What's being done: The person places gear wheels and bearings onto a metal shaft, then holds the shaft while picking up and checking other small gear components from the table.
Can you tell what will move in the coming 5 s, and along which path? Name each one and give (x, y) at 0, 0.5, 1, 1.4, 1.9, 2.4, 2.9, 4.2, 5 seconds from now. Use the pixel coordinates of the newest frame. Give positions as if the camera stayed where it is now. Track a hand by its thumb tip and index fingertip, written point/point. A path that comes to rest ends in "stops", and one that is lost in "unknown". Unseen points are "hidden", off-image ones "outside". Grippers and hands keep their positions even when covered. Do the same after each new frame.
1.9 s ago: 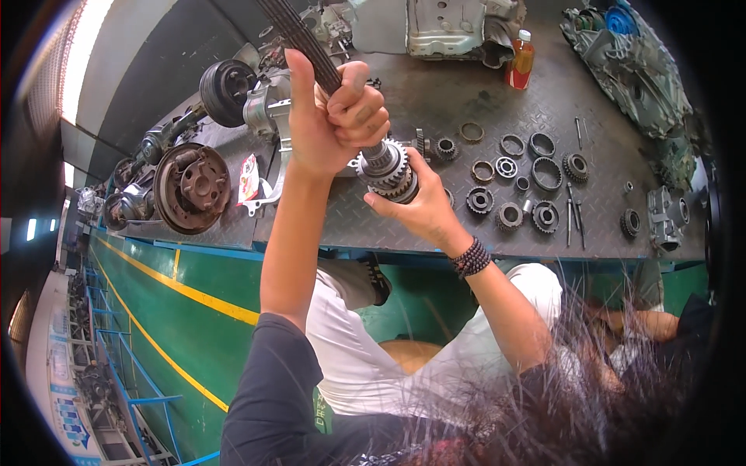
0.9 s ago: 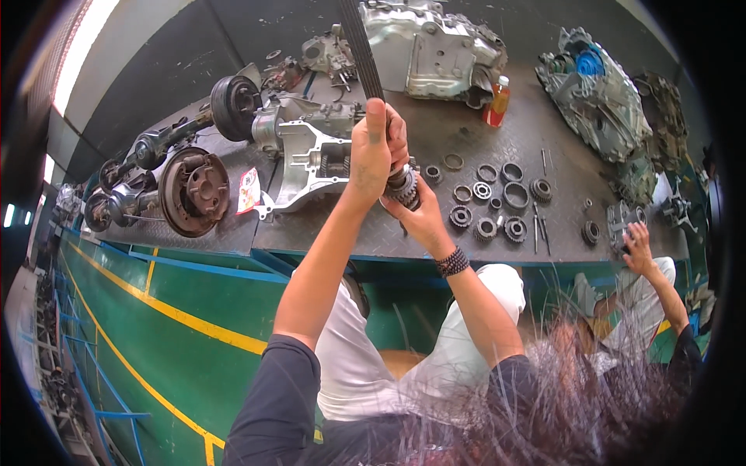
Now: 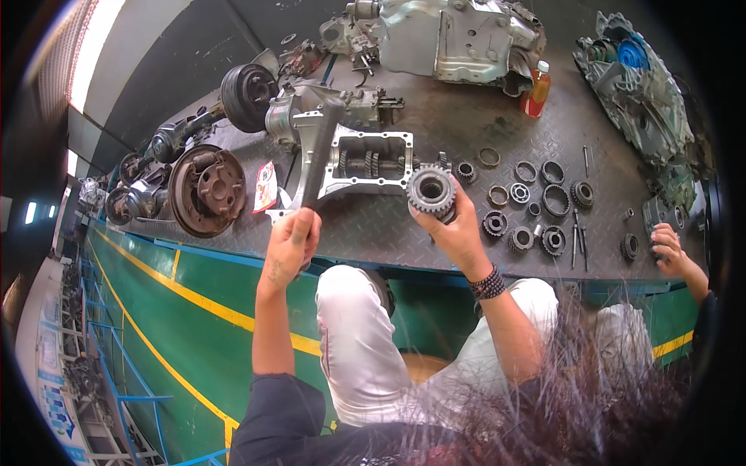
long splined steel shaft: (311, 181) (424, 126) (514, 122) (659, 240) stops
short shaft with helical gear: (441, 219) (449, 212) (466, 210) (455, 209) (448, 215) (448, 216) (444, 219) (444, 217) (463, 201)
toothed steel gear wheel: (430, 190) (445, 187) (464, 182) (451, 179) (438, 178) (416, 189) (421, 195) (429, 194) (393, 218)
brass synchronizer ring: hidden hidden hidden hidden hidden (449, 205) (444, 209) (443, 206) (478, 185)
left hand: (304, 204)/(314, 230) (464, 107)/(468, 121) (551, 86)/(560, 102) (589, 140)/(567, 113) (454, 194)/(459, 163) (433, 198)/(434, 176) (433, 212)/(443, 183) (430, 208)/(461, 178) (406, 221)/(405, 205)
right hand: (416, 211)/(425, 186) (448, 204)/(442, 161) (538, 137)/(519, 85) (435, 196)/(439, 177) (421, 210)/(432, 179) (421, 211)/(432, 185) (415, 220)/(427, 186) (415, 220)/(428, 185) (457, 195)/(468, 167)

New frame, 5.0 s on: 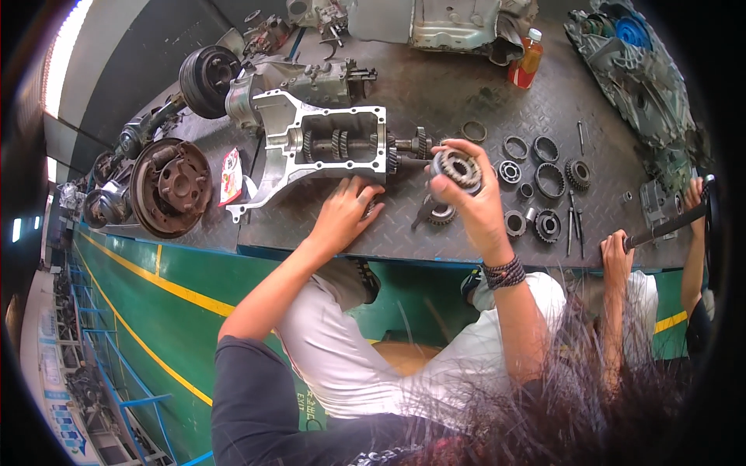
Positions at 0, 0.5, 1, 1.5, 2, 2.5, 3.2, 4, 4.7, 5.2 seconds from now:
short shaft with helical gear: (443, 186) (455, 200) (457, 203) (457, 203) (457, 202) (431, 207) (442, 195) (443, 202) (430, 203) (424, 198)
toothed steel gear wheel: (365, 205) (348, 212) (346, 211) (368, 218) (356, 224) stops
brass synchronizer ring: (460, 168) hidden hidden hidden hidden (465, 175) (475, 162) (469, 176) (501, 193) (494, 169)
steel synchronizer sleeve ring: (455, 171) (469, 182) (472, 184) (472, 182) (472, 183) (470, 186) (473, 177) (463, 187) (451, 183) (441, 179)
left hand: (381, 207)/(379, 189) (368, 224)/(351, 191) (334, 193)/(362, 189) (373, 226)/(371, 204) (352, 218)/(341, 204) (436, 226)/(423, 234) (435, 210)/(422, 231) (443, 222)/(436, 232) (424, 220)/(411, 236) (416, 218)/(399, 235)
right hand: (436, 180)/(448, 147) (477, 164)/(471, 153) (480, 168)/(472, 155) (485, 169)/(474, 155) (483, 169)/(473, 155) (446, 176)/(443, 154) (450, 176)/(459, 148) (471, 175)/(457, 160) (485, 206)/(491, 170) (494, 151)/(487, 133)

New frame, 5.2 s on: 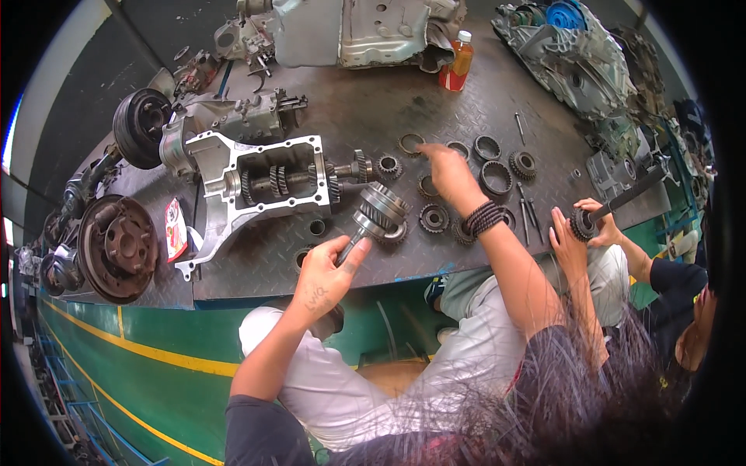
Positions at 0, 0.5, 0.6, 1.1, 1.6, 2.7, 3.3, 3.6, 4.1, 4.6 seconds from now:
short shaft with helical gear: (369, 221) (369, 231) (370, 231) (379, 236) (382, 243) (379, 245) (380, 236) stops
brass synchronizer ring: (437, 178) (425, 155) stops
steel synchronizer sleeve ring: (385, 200) (384, 208) (385, 209) (397, 215) (401, 219) (474, 129) (436, 120) stops
splined synchronizer hub: (390, 195) (390, 202) (390, 202) (404, 209) (409, 216) (401, 224) (398, 216) (391, 210) (488, 116) (460, 120)
left hand: (365, 244)/(352, 263) (367, 250)/(353, 263) (366, 251)/(353, 263) (374, 259)/(362, 262) (378, 263)/(364, 260) (373, 265)/(363, 267) (373, 259)/(365, 264) stops
right hand: (432, 159)/(423, 142) (414, 154)/(410, 134) (400, 176)/(385, 164) (393, 251)/(372, 205) (418, 256)/(385, 198) (472, 123)/(462, 119) (425, 116)/(425, 103) (401, 217)/(376, 191) (474, 117)/(485, 101) (439, 142)/(426, 125)

